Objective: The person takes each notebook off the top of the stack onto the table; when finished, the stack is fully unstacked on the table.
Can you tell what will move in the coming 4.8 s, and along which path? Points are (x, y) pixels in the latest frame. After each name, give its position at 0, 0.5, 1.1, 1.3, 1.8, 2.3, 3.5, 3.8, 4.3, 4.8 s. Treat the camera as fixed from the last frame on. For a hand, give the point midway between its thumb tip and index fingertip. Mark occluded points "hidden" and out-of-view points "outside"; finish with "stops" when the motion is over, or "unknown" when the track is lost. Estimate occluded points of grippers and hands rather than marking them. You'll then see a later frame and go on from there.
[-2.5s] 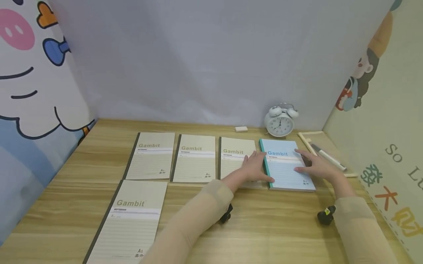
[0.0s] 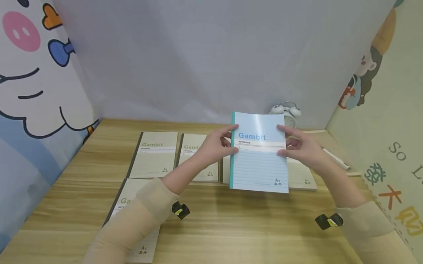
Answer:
blue Gambit notebook: (259, 151) (233, 167) (206, 200) (199, 209) (192, 221) stops
left hand: (234, 137) (212, 149) (190, 174) (185, 182) (178, 193) (178, 194) (226, 153) (244, 148) (261, 156) (264, 162)
right hand: (271, 139) (250, 150) (223, 179) (216, 187) (209, 198) (207, 198) (271, 141) (285, 139) (290, 147) (291, 156)

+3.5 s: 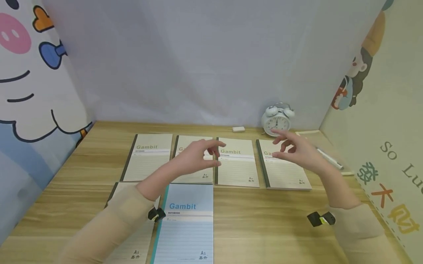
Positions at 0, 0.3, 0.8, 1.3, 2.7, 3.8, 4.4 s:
left hand: (221, 154) (239, 149) (255, 157) (259, 163) (260, 161) (261, 154) (253, 146)
right hand: (265, 142) (279, 139) (284, 147) (286, 157) (288, 158) (285, 148) (279, 142)

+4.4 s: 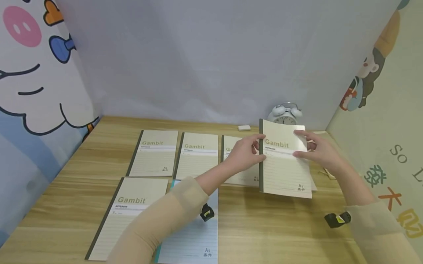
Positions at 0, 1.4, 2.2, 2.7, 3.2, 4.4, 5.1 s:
beige Gambit notebook: (284, 158) (253, 221) (251, 224) stops
left hand: (260, 145) (230, 202) (228, 201) (244, 173) (262, 158) (266, 162) (269, 161)
right hand: (286, 142) (257, 196) (255, 196) (268, 169) (285, 148) (290, 157) (292, 153)

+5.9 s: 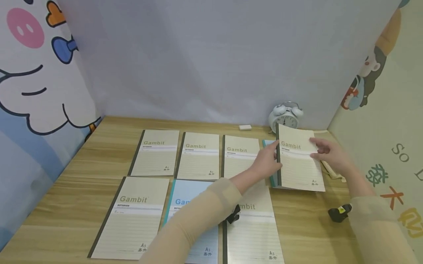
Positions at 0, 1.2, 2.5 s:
beige Gambit notebook: (299, 158) (309, 180) (313, 228)
left hand: (273, 151) (277, 162) (282, 206)
right hand: (302, 145) (310, 157) (306, 200)

